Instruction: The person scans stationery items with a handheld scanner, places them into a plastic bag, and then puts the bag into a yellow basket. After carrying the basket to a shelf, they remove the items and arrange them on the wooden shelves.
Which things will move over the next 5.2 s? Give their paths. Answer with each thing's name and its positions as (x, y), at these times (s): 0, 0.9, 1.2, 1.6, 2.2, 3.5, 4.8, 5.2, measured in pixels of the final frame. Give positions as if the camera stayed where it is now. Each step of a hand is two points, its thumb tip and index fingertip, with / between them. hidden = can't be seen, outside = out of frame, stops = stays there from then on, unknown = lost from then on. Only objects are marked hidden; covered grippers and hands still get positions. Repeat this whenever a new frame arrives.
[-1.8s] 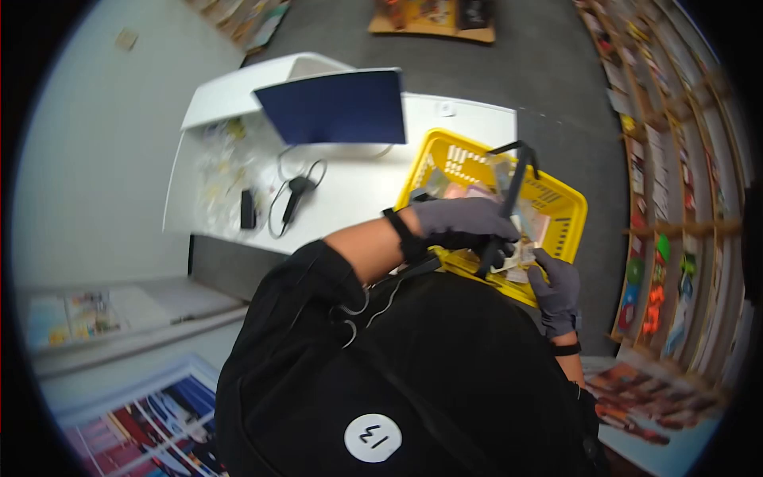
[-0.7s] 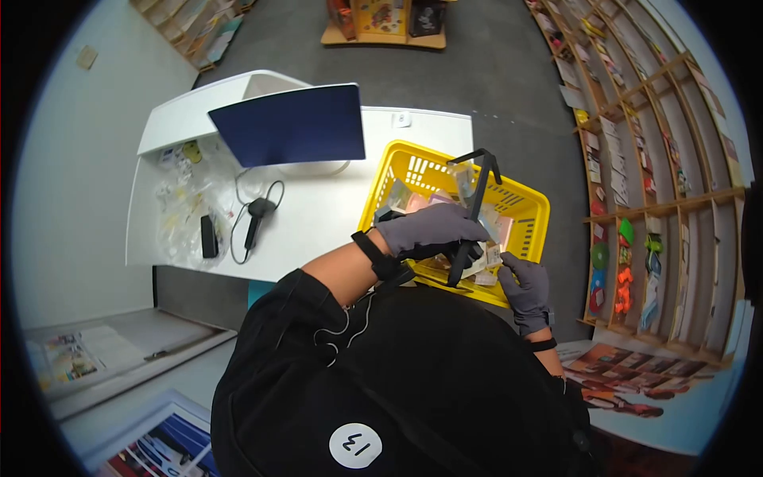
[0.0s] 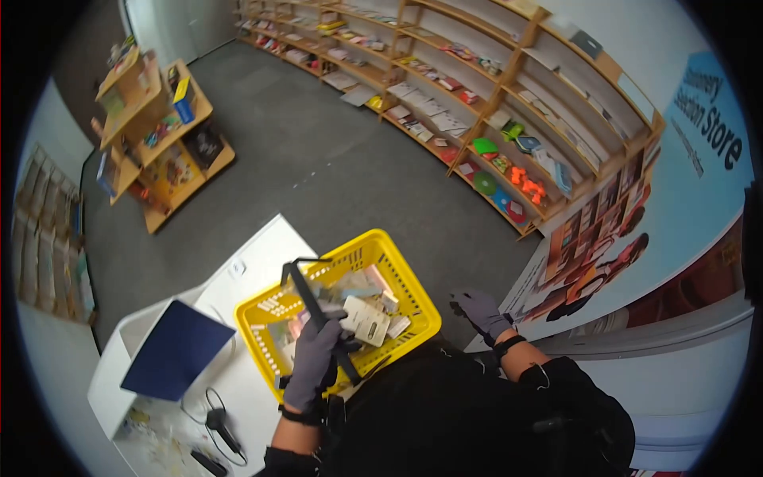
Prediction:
yellow shopping basket: (337, 315) (363, 277) (331, 200) (322, 88) (340, 65) (270, 55) (239, 57) (228, 63)
small light-blue blister pack: (366, 322) (390, 274) (367, 200) (341, 90) (354, 69) (322, 32) hidden (295, 40)
left hand: (337, 319)/(344, 313) (335, 286)/(347, 288) (316, 175)/(331, 179) (315, 85)/(324, 91) (327, 58)/(334, 63) (264, 52)/(267, 54) (235, 58)/(239, 58) (221, 64)/(224, 63)
right hand: (458, 297)/(454, 297) (470, 242)/(469, 251) (460, 238)/(463, 246) (488, 254)/(489, 263) (425, 83)/(419, 85) (327, 31)/(326, 37) (325, 52)/(327, 54) (294, 40)/(294, 43)

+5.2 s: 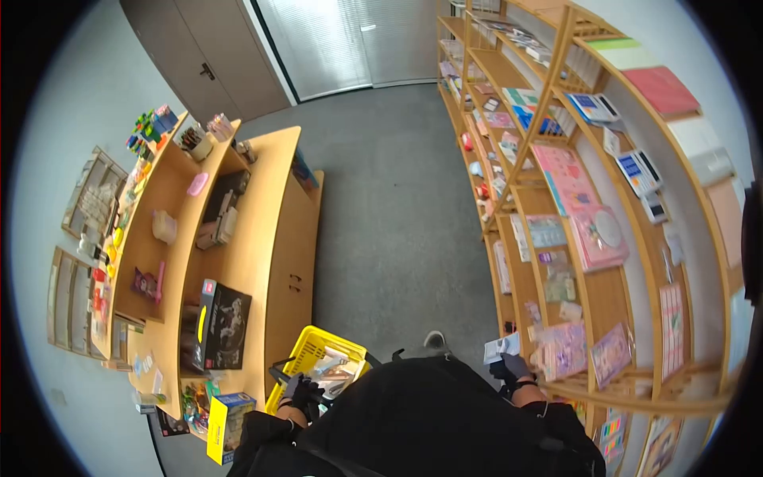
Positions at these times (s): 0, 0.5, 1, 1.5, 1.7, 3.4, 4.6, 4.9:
yellow shopping basket: (320, 372) (321, 302) (311, 195) (329, 114) (337, 102) (387, 42) (389, 8) (389, 8)
small light-blue blister pack: (502, 348) (474, 228) (472, 220) (439, 96) (431, 72) hidden (476, 45) (476, 45)
left hand: (303, 369)/(309, 373) (307, 313)/(314, 317) (312, 171)/(314, 179) (335, 107)/(337, 112) (339, 94)/(340, 99) (380, 42)/(382, 42) (389, 9)/(390, 12) (389, 9)/(389, 12)
right hand: (500, 350)/(495, 357) (473, 230)/(476, 239) (466, 213)/(470, 225) (437, 94)/(439, 101) (431, 71)/(429, 76) (469, 41)/(474, 40) (387, 19)/(390, 20) (396, 24)/(401, 26)

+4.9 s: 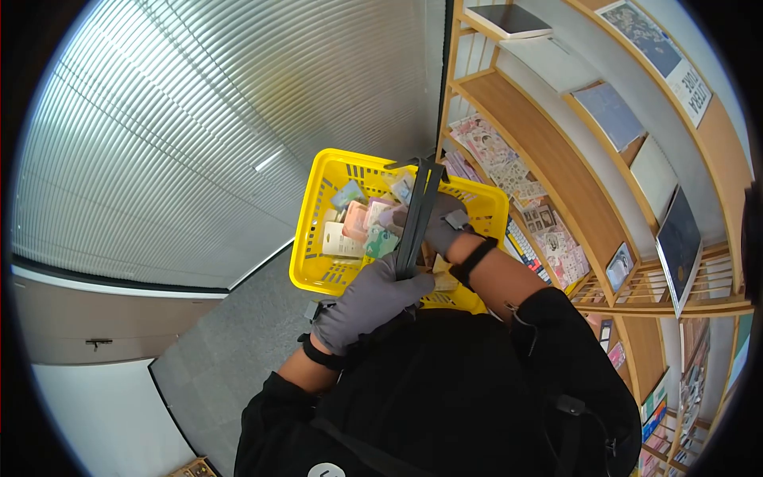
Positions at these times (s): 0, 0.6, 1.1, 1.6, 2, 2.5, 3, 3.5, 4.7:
yellow shopping basket: (398, 230) (412, 236) (421, 235) (415, 232) (406, 232) (416, 234) (451, 240) (469, 291) (508, 401)
small green and white packet: (380, 241) (389, 241) (397, 239) (394, 240) (388, 252) (479, 224) (540, 238) (576, 373) (687, 416)
brown stationery pack with white back: hidden hidden hidden hidden hidden (441, 246) (472, 253) (477, 313) hidden
left hand: (429, 281)/(425, 281) (432, 278)/(427, 281) (438, 279)/(432, 280) (440, 278)/(434, 280) (441, 283)/(439, 279) (422, 264)/(419, 269) (424, 255)/(420, 262) (452, 271)/(447, 281) (493, 405)/(485, 409)
right hand: (403, 220)/(413, 214) (446, 231)/(448, 227) (450, 224)/(454, 227) (437, 208)/(444, 207) (389, 243)/(393, 233) (495, 210)/(488, 215) (561, 241)/(555, 235) (587, 386)/(583, 381) (641, 420)/(636, 423)

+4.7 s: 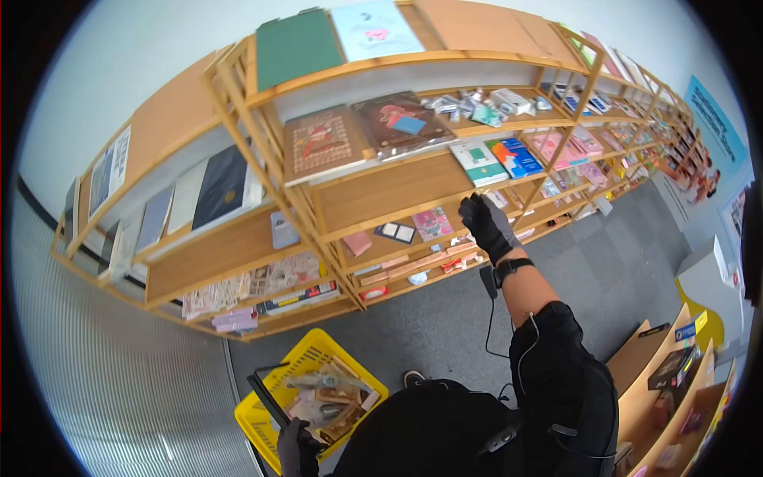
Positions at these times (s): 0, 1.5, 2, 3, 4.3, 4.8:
yellow shopping basket: (310, 402) (173, 408) (169, 369) (144, 370) stops
grey blister pack with black tool: hidden (207, 359) (252, 242) stops
left hand: (293, 420)/(306, 425) (180, 416)/(186, 420) (169, 386)/(172, 390) (156, 384)/(158, 388) (156, 376)/(158, 379) (154, 379)/(159, 381)
right hand: (469, 199)/(471, 207) (194, 339)/(200, 341) (252, 252)/(248, 255) (210, 363)/(210, 363) (214, 360)/(214, 355) (177, 357)/(187, 354)

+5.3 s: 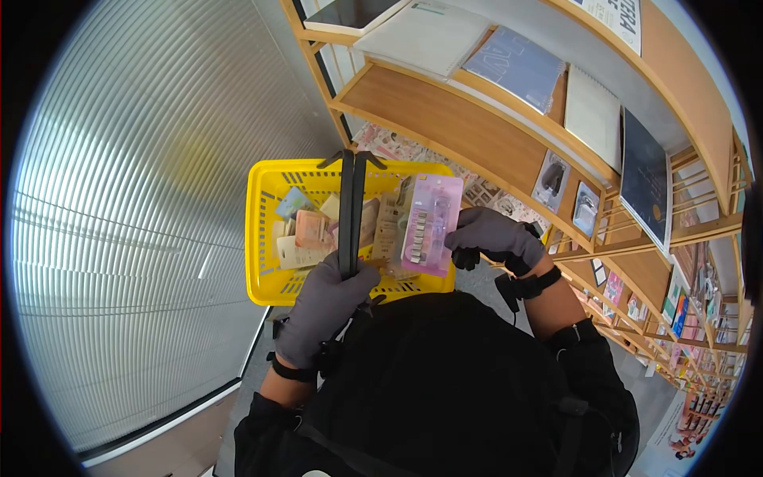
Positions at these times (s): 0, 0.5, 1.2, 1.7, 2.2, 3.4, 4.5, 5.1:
yellow shopping basket: (351, 231) (344, 226) (369, 235) (366, 243) (360, 247) hidden (343, 236) (319, 235)
pink compass set pack: (430, 224) (450, 233) (509, 156) (513, 150) (482, 136) (482, 136) (511, 141) (505, 148)
left hand: (374, 273)/(367, 273) (382, 273)/(374, 277) (380, 277)/(372, 278) (373, 283)/(367, 284) (365, 286)/(360, 288) unknown
right hand: (447, 240)/(443, 240) (469, 249)/(458, 242) (508, 163)/(500, 169) (497, 163)/(517, 137) (501, 153)/(517, 139) (508, 129)/(518, 127) (470, 151)/(485, 129) (357, 212)/(358, 210)

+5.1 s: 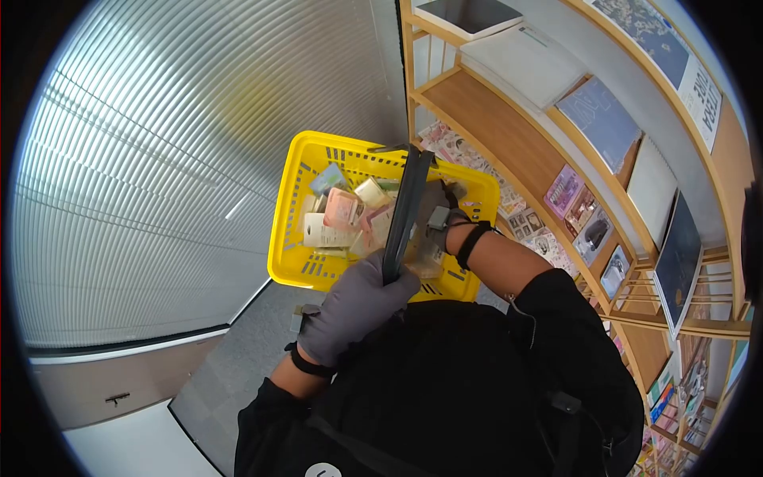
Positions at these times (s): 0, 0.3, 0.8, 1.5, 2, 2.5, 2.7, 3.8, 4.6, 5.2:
yellow shopping basket: (381, 217) (374, 224) (387, 233) (376, 235) (368, 237) (348, 252) (345, 255) (329, 230) (276, 219) (294, 154)
second grey blister pack with black tool: hidden (406, 224) (530, 163) stops
second pink stationery pack: hidden hidden (410, 233) (406, 231) (389, 232) (494, 126) stops
beige compass set pack: hidden hidden hidden hidden hidden (368, 276) (365, 280) (355, 253) (384, 178) (470, 95)
left hand: (417, 279)/(409, 280) (401, 273)/(396, 273) (393, 272)/(387, 274) (400, 283)/(394, 284) (388, 282)/(382, 283) (361, 283)/(357, 285) (359, 290)/(355, 292) (373, 287)/(373, 288) (291, 249)/(293, 251) (303, 184)/(301, 188)
right hand: (408, 205)/(410, 203) (432, 211)/(426, 205) (551, 168)/(549, 157) (436, 216)/(425, 209) (407, 228)/(405, 222) (509, 133)/(510, 127) (507, 135)/(507, 127) (364, 264)/(360, 247) (400, 179)/(405, 188) (471, 104)/(468, 113)

